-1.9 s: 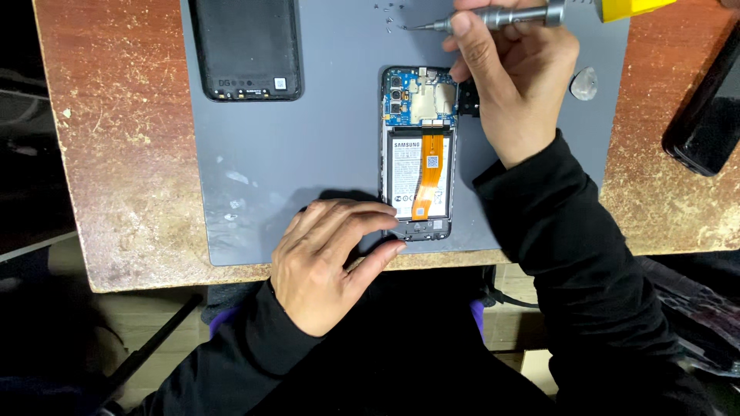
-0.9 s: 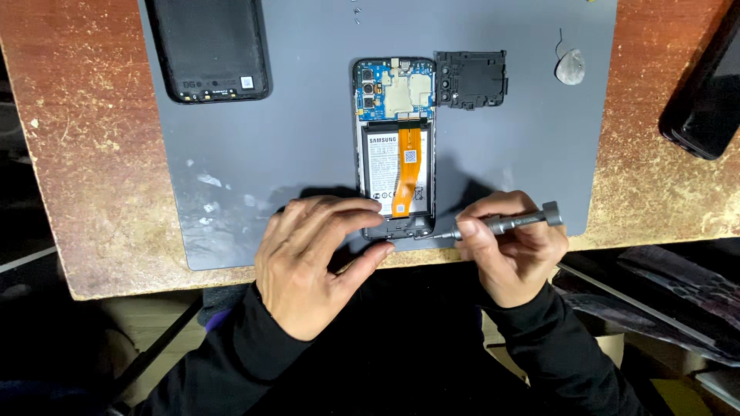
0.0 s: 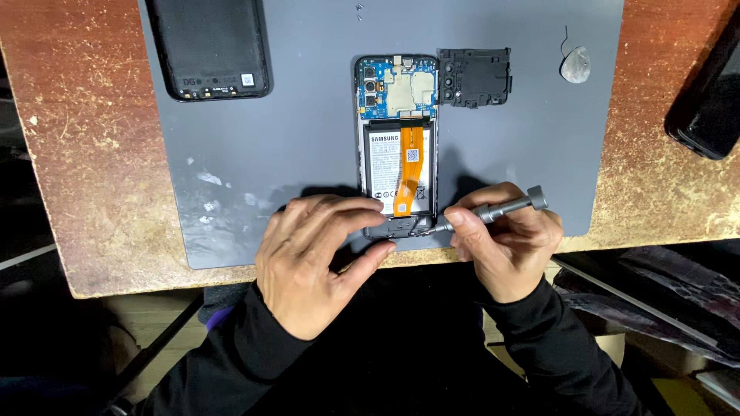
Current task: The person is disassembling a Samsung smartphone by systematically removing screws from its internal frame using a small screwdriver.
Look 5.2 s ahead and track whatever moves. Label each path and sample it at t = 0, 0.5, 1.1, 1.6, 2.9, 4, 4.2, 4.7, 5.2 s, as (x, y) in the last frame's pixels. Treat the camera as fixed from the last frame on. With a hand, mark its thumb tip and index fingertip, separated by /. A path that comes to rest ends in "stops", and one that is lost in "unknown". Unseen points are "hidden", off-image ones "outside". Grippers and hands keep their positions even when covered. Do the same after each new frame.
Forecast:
silver precision screwdriver: (486, 214) (485, 211) (485, 221) (485, 224) (465, 244) (452, 259) (455, 268) (461, 256) (463, 263)
right hand: (449, 208)/(460, 215) (446, 207)/(460, 216) (442, 216)/(474, 206) (443, 218)/(461, 219) (441, 254)/(457, 251) (427, 267)/(421, 242) (412, 264)/(423, 247) (427, 261)/(430, 239) (429, 266)/(430, 242)

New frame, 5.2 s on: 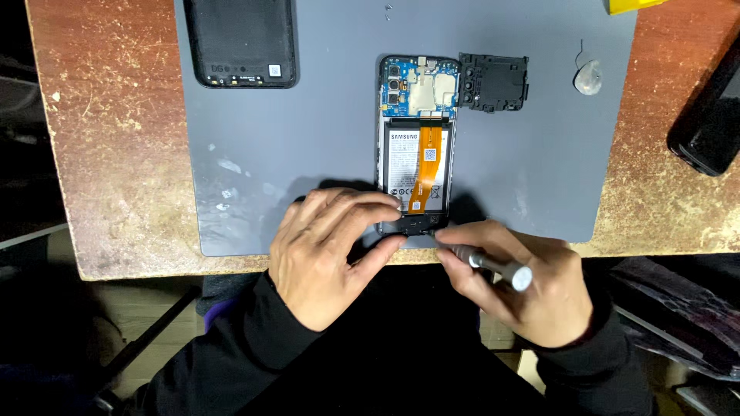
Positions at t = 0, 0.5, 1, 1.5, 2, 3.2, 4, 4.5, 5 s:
silver precision screwdriver: (479, 259) (476, 257) (478, 269) (477, 260) (519, 234) outside (483, 212) (475, 210) (474, 210)
right hand: (445, 260)/(446, 237) (447, 263)/(446, 238) (426, 271)/(455, 243) (449, 268)/(439, 241) (468, 235)/(479, 216) (454, 0)/outside (471, 213)/(460, 207) (461, 214)/(450, 207) (459, 214)/(447, 209)

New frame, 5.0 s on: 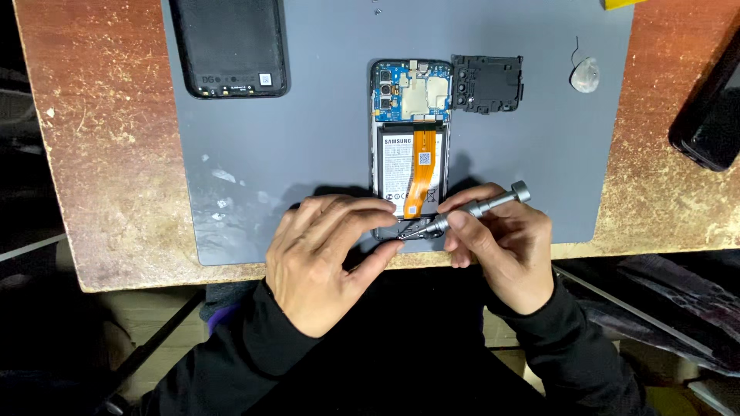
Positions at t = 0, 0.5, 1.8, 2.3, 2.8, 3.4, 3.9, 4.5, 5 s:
silver precision screwdriver: (469, 213) (468, 211) (473, 215) (475, 244) (465, 258) (458, 252) (459, 264) (458, 259) (457, 252)
right hand: (455, 217)/(443, 212) (454, 215)/(446, 215) (453, 220)/(447, 210) (443, 241)/(450, 228) (416, 257)/(442, 238) (422, 258)/(435, 234) (434, 270)/(425, 246) (426, 267)/(432, 240) (425, 262)/(429, 233)

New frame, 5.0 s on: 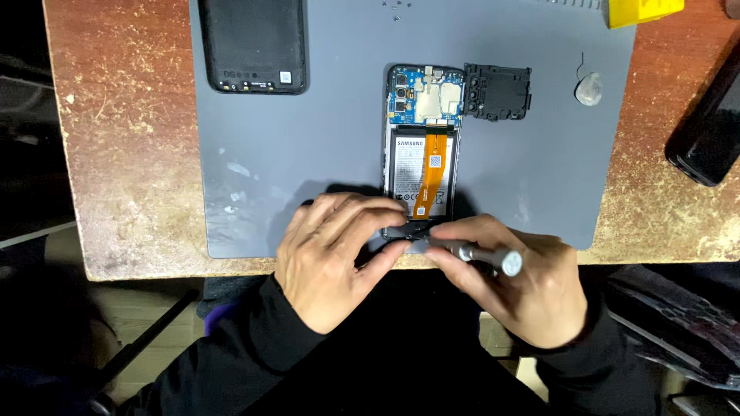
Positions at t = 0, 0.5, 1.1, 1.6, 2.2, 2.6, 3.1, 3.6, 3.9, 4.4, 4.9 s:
silver precision screwdriver: (467, 252) (466, 258) (470, 265) (463, 253) (471, 238) (457, 231) (463, 248) (465, 248) (589, 218) (551, 108) (535, 93)
left hand: (409, 234)/(397, 221) (407, 234)/(397, 219) (408, 233)/(398, 220) (409, 234)/(397, 221) (410, 232)/(397, 221) (412, 235)/(400, 221) (413, 235)/(400, 218) (417, 236)/(402, 219) (411, 235)/(401, 222) (410, 240)/(400, 223) (404, 205)/(390, 183)
right hand: (435, 261)/(440, 232) (436, 267)/(438, 239) (419, 258)/(442, 244) (428, 262)/(437, 233) (425, 251)/(430, 225) (416, 238)/(446, 222) (417, 261)/(423, 242) (415, 254)/(440, 234) (545, 204)/(542, 211) (551, 106)/(547, 77) (490, 123)/(522, 69)

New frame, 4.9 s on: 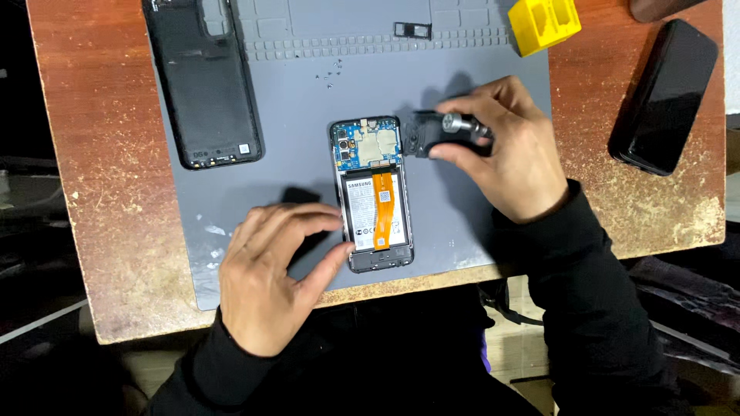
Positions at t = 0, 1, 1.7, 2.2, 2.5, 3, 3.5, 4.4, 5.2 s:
silver precision screwdriver: (465, 125) (396, 199) (419, 179) (417, 182) (422, 172) (429, 162) (428, 159) (419, 16) (412, 23)
black plastic motherboard cover: (439, 134) (363, 143) (366, 139) stops
left hand: (351, 243)/(337, 225) (349, 209)/(339, 165) (351, 171)/(342, 135) (346, 162)/(340, 131) (345, 158)/(341, 134) (344, 163)/(345, 130) (373, 193)/(367, 141) (412, 221)/(402, 144) (411, 220)/(401, 144)
right hand: (432, 156)/(449, 106) (404, 154)/(367, 157) (386, 159)/(381, 130) (386, 161)/(381, 131) (389, 160)/(380, 131) (401, 147)/(389, 123) (399, 147)/(387, 125) (398, 20)/outside (406, 21)/(394, 18)

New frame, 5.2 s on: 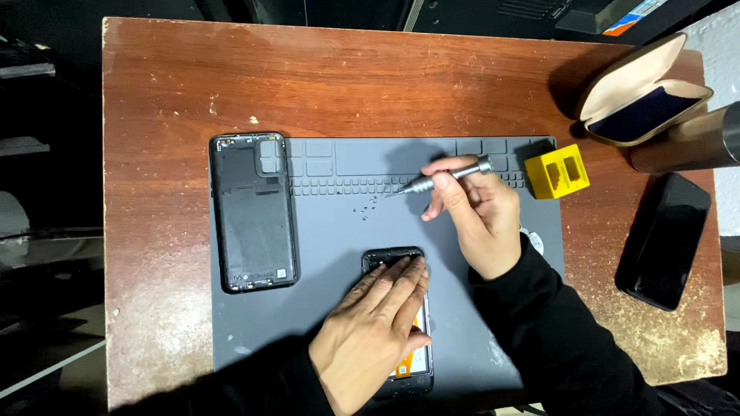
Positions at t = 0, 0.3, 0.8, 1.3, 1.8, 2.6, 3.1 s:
silver precision screwdriver: (443, 178) (436, 180) (461, 183) (475, 218) stops
right hand: (439, 178)/(427, 170) (433, 182)/(421, 172) (458, 178)/(443, 174) (469, 207)/(465, 215) (464, 207)/(460, 213) (462, 207)/(463, 215) (455, 206)/(466, 219)

